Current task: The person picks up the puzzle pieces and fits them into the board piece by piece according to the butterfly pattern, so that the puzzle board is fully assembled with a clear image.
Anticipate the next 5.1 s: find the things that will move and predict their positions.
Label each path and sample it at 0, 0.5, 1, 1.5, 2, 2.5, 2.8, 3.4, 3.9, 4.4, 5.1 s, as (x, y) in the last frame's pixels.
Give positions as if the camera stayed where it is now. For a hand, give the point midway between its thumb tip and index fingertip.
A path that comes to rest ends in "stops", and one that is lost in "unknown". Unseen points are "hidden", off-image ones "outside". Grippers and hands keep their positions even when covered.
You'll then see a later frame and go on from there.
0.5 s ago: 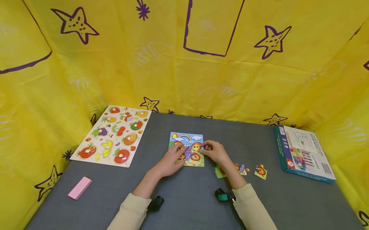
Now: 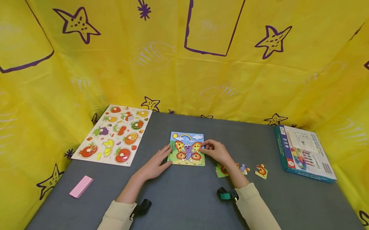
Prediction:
green corner puzzle piece with red wing: (221, 171) (221, 171) (222, 169) (195, 160) (176, 155) stops
right hand: (200, 149) (217, 162) (222, 173) (196, 159) (177, 153) (176, 154) (176, 154) (176, 153) (175, 157) (175, 158) (187, 158)

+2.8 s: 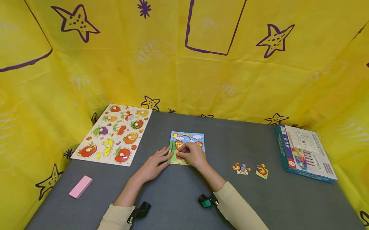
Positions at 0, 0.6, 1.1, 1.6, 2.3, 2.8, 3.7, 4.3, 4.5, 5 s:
purple butterfly body puzzle piece: (242, 169) (242, 169) (242, 169) (242, 169) (242, 169) (242, 168) (201, 158) (187, 155) stops
right hand: (176, 154) (176, 153) (175, 157) (176, 157) (187, 158) (242, 168) (204, 155) (188, 154) stops

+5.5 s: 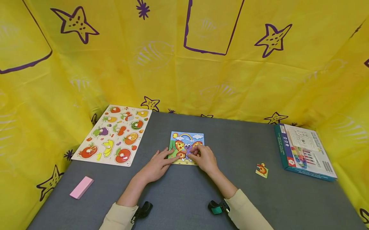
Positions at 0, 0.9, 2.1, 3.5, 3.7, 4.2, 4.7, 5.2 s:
left hand: (173, 161) (175, 161) (183, 164) (183, 165) unknown
right hand: (187, 156) (187, 158) (246, 161) (263, 173) (263, 174) (261, 173) stops

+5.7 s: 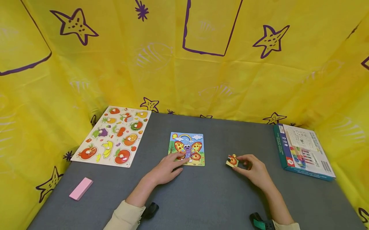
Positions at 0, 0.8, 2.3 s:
yellow-green corner puzzle piece with orange wing: (232, 161) (197, 158) (196, 158)
right hand: (235, 165) (198, 160) (196, 158)

